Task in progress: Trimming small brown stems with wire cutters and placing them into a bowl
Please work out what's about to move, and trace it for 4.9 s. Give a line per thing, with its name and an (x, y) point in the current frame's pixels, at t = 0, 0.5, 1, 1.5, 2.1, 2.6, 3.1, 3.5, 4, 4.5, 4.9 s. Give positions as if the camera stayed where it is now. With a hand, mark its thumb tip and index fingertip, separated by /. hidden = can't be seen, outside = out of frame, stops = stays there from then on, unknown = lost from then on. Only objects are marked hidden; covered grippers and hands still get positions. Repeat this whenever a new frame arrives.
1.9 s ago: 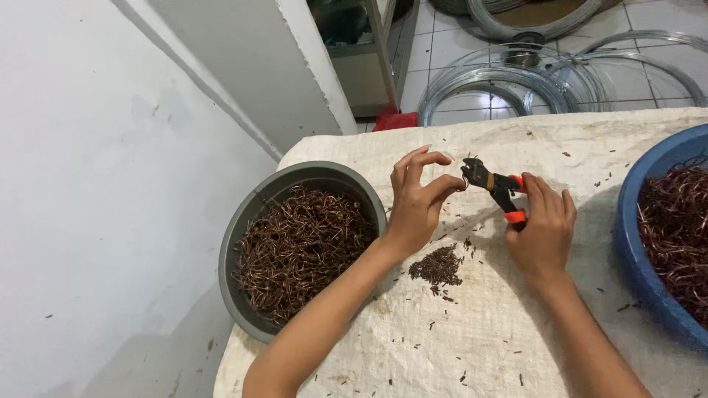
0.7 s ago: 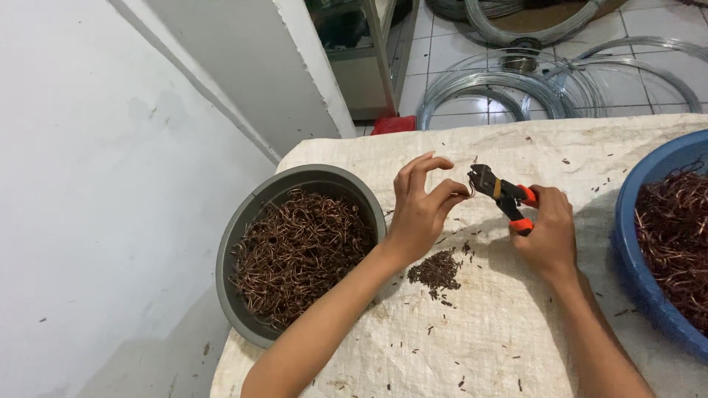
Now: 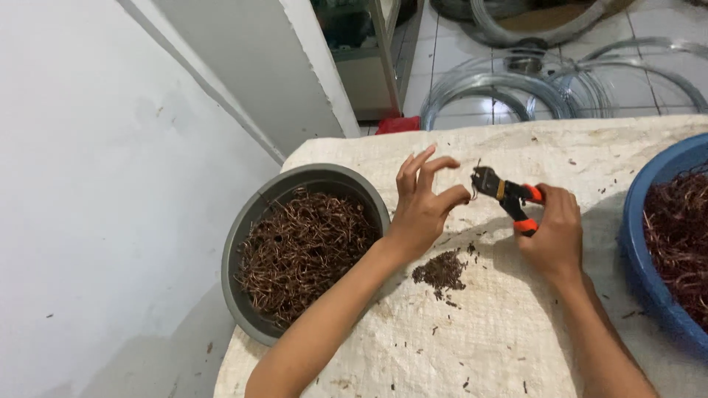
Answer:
orange and black wire cutters: (513, 199) (516, 206) (515, 204) (515, 207) (507, 220) (510, 234) stops
small hooked brown stem: (475, 186) (477, 192) (472, 194) (470, 191) (460, 197) (477, 213) hidden hidden hidden hidden hidden
left hand: (472, 199)/(465, 198) (472, 208)/(463, 209) (468, 209)/(459, 208) (458, 200)/(458, 203) (446, 204)/(452, 208) (474, 209)/(464, 206) (518, 284)/(541, 249) (507, 263)/(522, 240) (378, 174)/(368, 177) (348, 202)/(345, 203) (341, 205)/(341, 202)
right hand: (521, 228)/(535, 191) (524, 235)/(532, 198) (523, 236)/(530, 199) (533, 234)/(535, 213) (489, 236)/(545, 225) (475, 227)/(480, 192) (584, 248)/(586, 260) (633, 251)/(663, 233) (421, 241)/(419, 228) (357, 242)/(347, 234) (362, 245)/(355, 232)

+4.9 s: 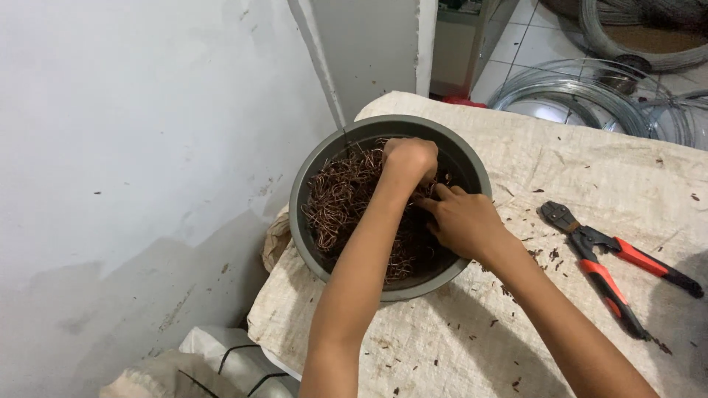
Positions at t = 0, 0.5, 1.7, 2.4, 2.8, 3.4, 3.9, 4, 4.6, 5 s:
small hooked brown stem: hidden hidden hidden (570, 248) (594, 265) (595, 251) (595, 255) (596, 258) (574, 266) hidden
left hand: (419, 177)/(416, 174) (418, 188)/(417, 182) (407, 200)/(410, 196) (476, 160)/(470, 155) (593, 272)/(584, 258) (583, 253)/(582, 247) (583, 259)/(587, 252) (579, 260)/(587, 253) (546, 254)/(556, 258) (525, 269)/(548, 254)
right hand: (435, 226)/(428, 209) (437, 218)/(437, 189) (436, 206)/(437, 184) (588, 232)/(586, 226) (575, 260)/(589, 249) (593, 263)/(628, 239) (602, 258)/(626, 247) (601, 258)/(609, 252) (580, 262)/(591, 253) (549, 282)/(556, 270)

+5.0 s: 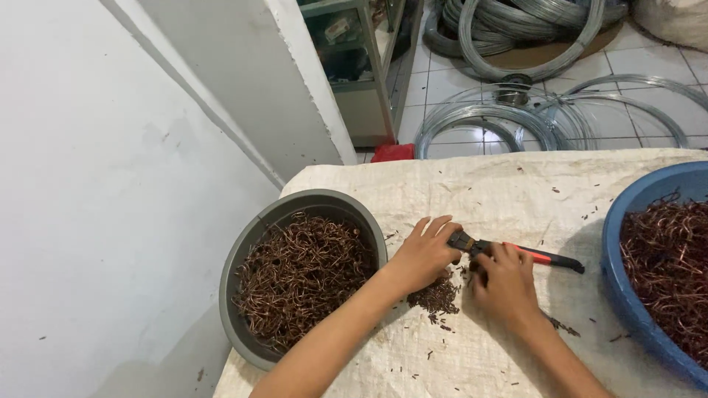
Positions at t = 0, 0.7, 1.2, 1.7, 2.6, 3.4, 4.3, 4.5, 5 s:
left hand: (441, 275)/(453, 257) (452, 276)/(452, 261) (466, 276)/(463, 258) (466, 280)/(465, 271) (458, 271)/(462, 265) (456, 274)/(460, 266) stops
right hand: (473, 280)/(475, 267) (467, 285)/(475, 271) (481, 257)/(481, 249) (479, 256)/(481, 250) (481, 254)/(484, 250) (479, 258)/(481, 253) (476, 261)/(479, 256) stops

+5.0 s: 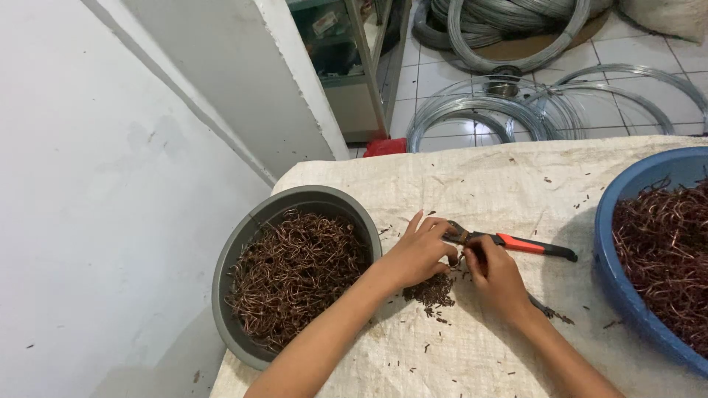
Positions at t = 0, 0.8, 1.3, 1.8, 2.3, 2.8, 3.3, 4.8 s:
orange and black wire cutters: (487, 244) (487, 244) (489, 247) (492, 252) (503, 234) (491, 239) (520, 229) (530, 203)
small hooked brown stem: (460, 260) (460, 258) (459, 258) (461, 257) (460, 214) (450, 201) (452, 204) (460, 211)
left hand: (446, 271)/(449, 263) (445, 271)/(448, 268) (448, 268)/(451, 263) (450, 268)/(452, 262) (455, 229)/(451, 229) (448, 220)/(447, 218) (447, 222)/(444, 220) (453, 232)/(447, 227)
right hand: (466, 253)/(468, 248) (467, 251)/(470, 246) (476, 282)/(506, 235) (508, 263)/(519, 242) (521, 257)/(531, 276) (502, 272)/(508, 278) (528, 271)/(523, 274) (502, 245)/(521, 216)

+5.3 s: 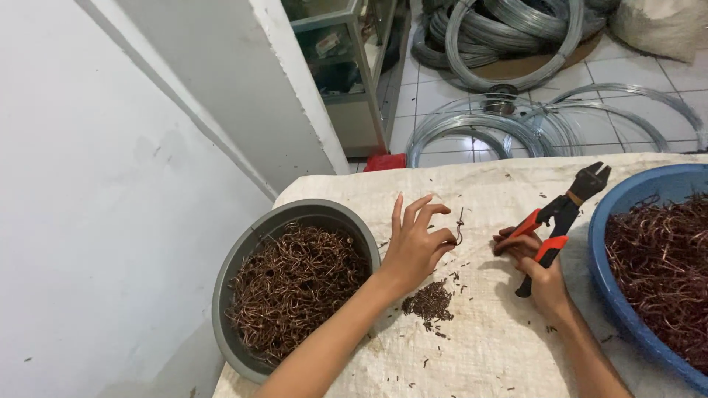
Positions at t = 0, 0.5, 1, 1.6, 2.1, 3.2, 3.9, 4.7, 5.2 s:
orange and black wire cutters: (556, 219) (504, 219) (509, 223) (503, 215) (514, 217) (492, 235) (494, 237) (486, 248) (488, 245)
small hooked brown stem: (460, 228) (460, 231) (462, 230) (461, 230) (462, 231) (448, 219) (448, 223) (439, 220) (441, 219)
left hand: (454, 248)/(448, 242) (453, 250)/(451, 246) (453, 249)/(452, 247) (455, 250)/(449, 244) (456, 250)/(450, 245) (430, 224)/(433, 237) (431, 233)/(433, 237) (434, 236)/(427, 231) (434, 238)/(430, 231)
right hand: (516, 263)/(500, 248) (516, 259)/(518, 264) (517, 255)/(517, 264) (505, 258)/(512, 256) (505, 247)/(509, 248) (515, 256)/(531, 232) (525, 260)/(529, 250) (485, 250)/(498, 246) (482, 246)/(501, 256)

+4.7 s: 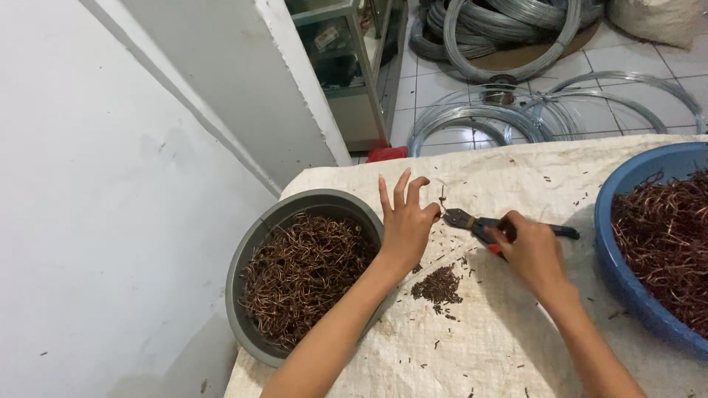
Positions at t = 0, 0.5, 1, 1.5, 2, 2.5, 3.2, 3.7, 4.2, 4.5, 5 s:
small hooked brown stem: (442, 203) (444, 203) (453, 214) (482, 234) hidden hidden hidden hidden hidden hidden hidden
left hand: (437, 219)/(431, 214) (437, 222)/(433, 214) (445, 228)/(444, 220) (476, 247)/(471, 241) (521, 271)/(537, 238) (422, 224)/(426, 230) (349, 231)/(349, 229) (345, 225)/(343, 225) (343, 224)/(340, 224) (337, 226)/(332, 215) (344, 226)/(343, 220)
right hand: (487, 233)/(500, 229) (485, 229)/(504, 238) (480, 232)/(498, 236) (491, 235)/(493, 224) (641, 244)/(653, 241) (540, 248)/(564, 231) (356, 224)/(359, 222) (351, 219)/(355, 218) (343, 212)/(352, 213) stops

